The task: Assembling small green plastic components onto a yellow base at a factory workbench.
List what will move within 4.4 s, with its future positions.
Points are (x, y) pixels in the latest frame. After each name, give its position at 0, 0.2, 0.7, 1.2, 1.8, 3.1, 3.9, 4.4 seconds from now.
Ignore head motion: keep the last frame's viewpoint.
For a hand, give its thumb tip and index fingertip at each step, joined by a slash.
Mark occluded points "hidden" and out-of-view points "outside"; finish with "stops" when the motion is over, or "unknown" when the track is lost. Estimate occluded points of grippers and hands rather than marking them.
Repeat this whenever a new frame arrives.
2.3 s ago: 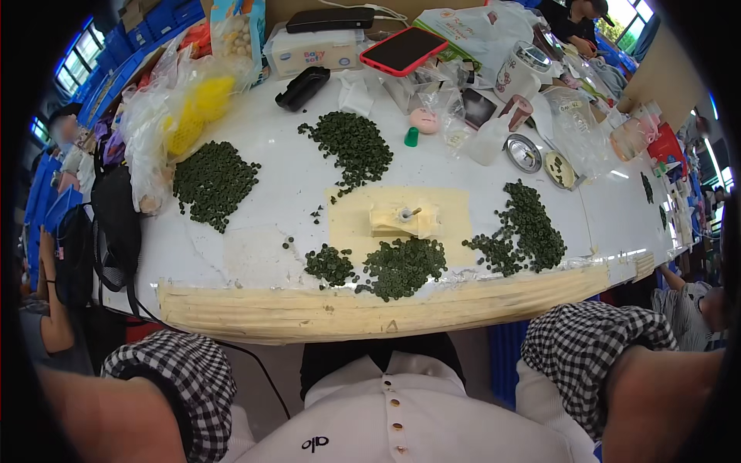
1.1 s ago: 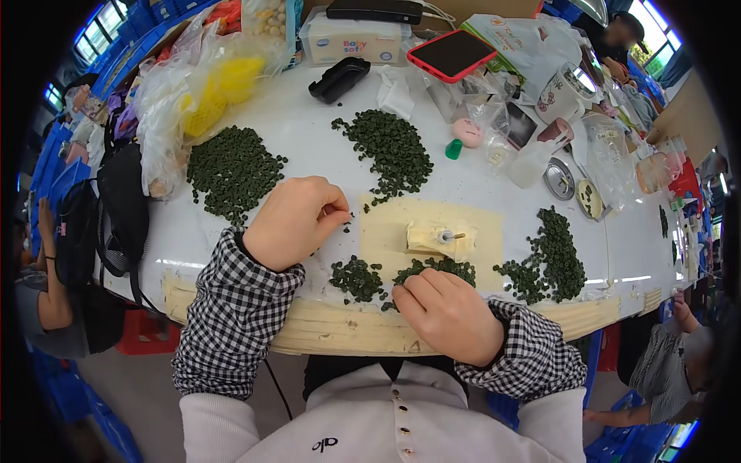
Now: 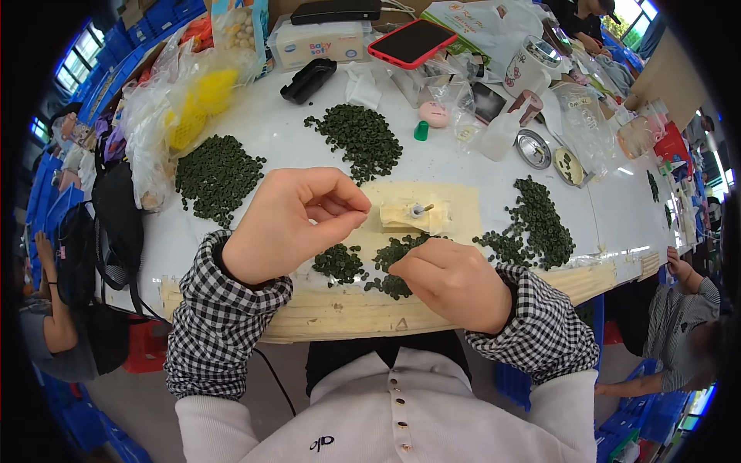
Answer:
small dark green plastic component: hidden (375, 205) (376, 214) (381, 230) (386, 240) (388, 239) (390, 241) (396, 244)
left hand: (355, 218)/(358, 211) (357, 215)/(368, 203) (362, 217)/(372, 207) (369, 234)/(377, 222) (376, 245)/(384, 233) (377, 242)/(386, 231) (378, 246)/(385, 233) (384, 238)/(393, 242)
right hand: (413, 283)/(404, 271) (405, 280)/(400, 264) (411, 282)/(397, 268) (415, 262)/(406, 248) (413, 253)/(411, 241) (415, 245)/(412, 233) stops

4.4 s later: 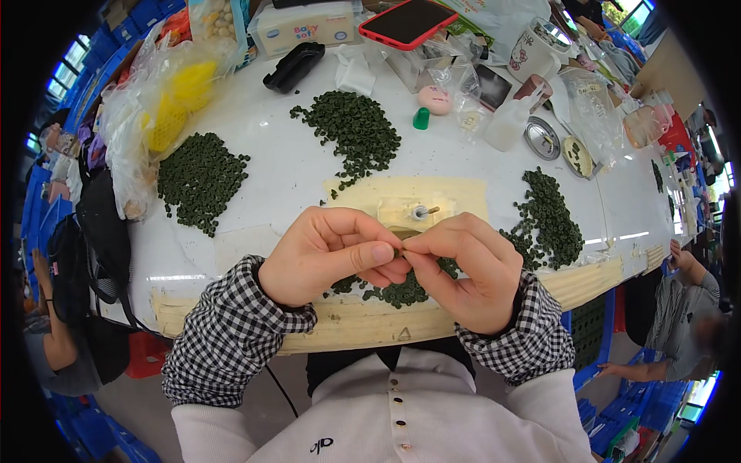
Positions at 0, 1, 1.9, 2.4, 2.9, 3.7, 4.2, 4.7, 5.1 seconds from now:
small dark green plastic component: (397, 251) (393, 245) (397, 256) (397, 255) (354, 242) hidden hidden hidden hidden
left hand: (383, 245)/(393, 248) (376, 229)/(386, 248) (383, 260)/(393, 259) (382, 266)/(391, 255) (340, 253)/(343, 244) unknown
right hand: (414, 254)/(415, 239) (412, 260)/(403, 240) (406, 265)/(410, 250) (411, 263)/(410, 248) (412, 260)/(413, 235) (401, 270)/(415, 265) (383, 300)/(379, 291) (394, 299)/(390, 290) (400, 293)/(382, 276)

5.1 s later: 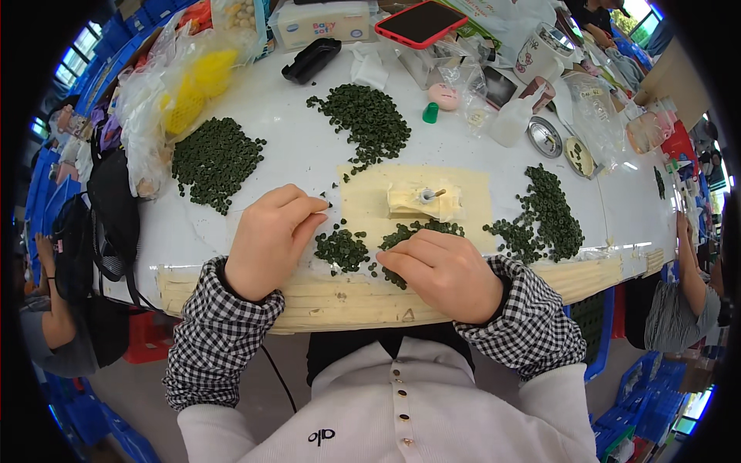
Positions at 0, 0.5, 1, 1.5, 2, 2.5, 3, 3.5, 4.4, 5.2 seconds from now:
small dark green plastic component: (330, 205) hidden hidden hidden (398, 214) (407, 223) (407, 222) (401, 221) (408, 236) (405, 227)
left hand: (316, 215)/(319, 205) (338, 215)/(336, 208) (387, 204)/(403, 192) (384, 203)/(401, 201) (386, 211)/(399, 207) (391, 219)/(405, 213) (390, 221)/(408, 214) (387, 215)/(406, 220) (392, 226)/(409, 229) (389, 228)/(401, 224)
right hand: (406, 275)/(389, 257) (418, 273)/(411, 263) (427, 244)/(429, 231) (425, 228)/(419, 210) (427, 227)/(422, 211) (426, 230)/(421, 215) (426, 224)/(423, 209) (419, 236)/(413, 219) (418, 242)/(414, 222) (420, 236)/(415, 219)

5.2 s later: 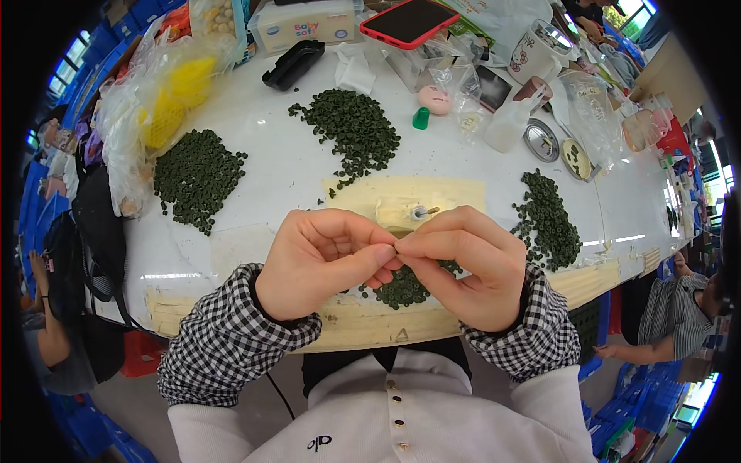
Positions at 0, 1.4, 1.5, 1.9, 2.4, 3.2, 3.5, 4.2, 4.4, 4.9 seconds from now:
small dark green plastic component: (396, 250) (396, 245) (398, 245) (396, 248) (340, 251) hidden hidden hidden hidden hidden
small dark green plastic component: hidden hidden hidden hidden hidden hidden (356, 221) (394, 253) (393, 247) (390, 245)
left hand: (379, 251)/(392, 246) (382, 253)/(389, 242) (381, 250)/(387, 241) (384, 258)/(387, 245) (332, 252)/(331, 247) (317, 206)/(316, 196) (346, 224)/(344, 217) (382, 261)/(377, 250) (380, 254)/(376, 242) (373, 251)/(375, 238)
right hand: (413, 258)/(407, 243) (414, 255)/(404, 237) (413, 256)/(403, 237) (408, 257)/(399, 238) (393, 277)/(395, 269) (385, 283)/(391, 273) (395, 277)/(396, 269) (408, 246)/(408, 241) (407, 246)/(408, 240) (408, 252)/(403, 241)

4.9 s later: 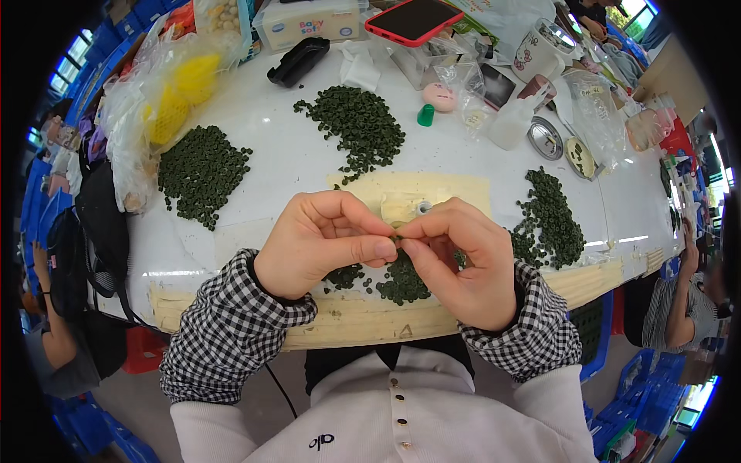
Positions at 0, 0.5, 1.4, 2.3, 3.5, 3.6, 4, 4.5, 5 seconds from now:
small dark green plastic component: hidden hidden hidden hidden hidden hidden hidden (350, 190) (396, 250)
left hand: (379, 245)/(381, 233) (381, 246)/(382, 232) (383, 253)/(393, 251) (384, 258)/(389, 248) (333, 190)/(333, 180) (334, 192)/(335, 182) (340, 200)/(341, 191) (340, 195)/(339, 192) (384, 248)/(389, 246)
right hand: (414, 248)/(409, 236) (413, 252)/(408, 237) (409, 260)/(412, 244) (413, 257)/(411, 241) (405, 278)/(397, 266) (407, 279)/(396, 267) (405, 271)/(392, 264) (408, 258)/(404, 246) (411, 253)/(410, 241)

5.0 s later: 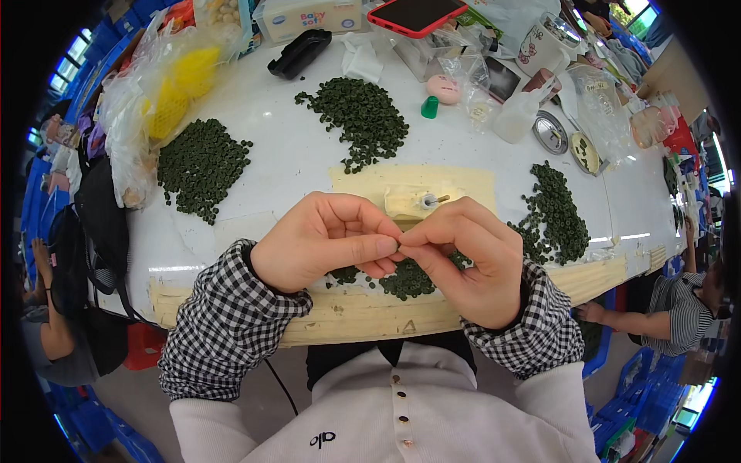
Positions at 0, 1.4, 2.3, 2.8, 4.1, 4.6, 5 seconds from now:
small dark green plastic component: (398, 244) (377, 211) (389, 218) (388, 219) (388, 219) (392, 222) (409, 232)
left hand: (385, 241)/(391, 239) (369, 210)/(387, 208) (374, 223)/(394, 210) (376, 224)/(394, 213) (376, 225)/(391, 213) (380, 231)/(399, 215) (389, 242)/(405, 223)
right hand: (414, 247)/(412, 234) (424, 241)/(423, 227) (421, 242)/(415, 227) (420, 247)/(422, 232) (426, 234)/(424, 219) (426, 233)/(425, 220) (420, 239)/(421, 226)

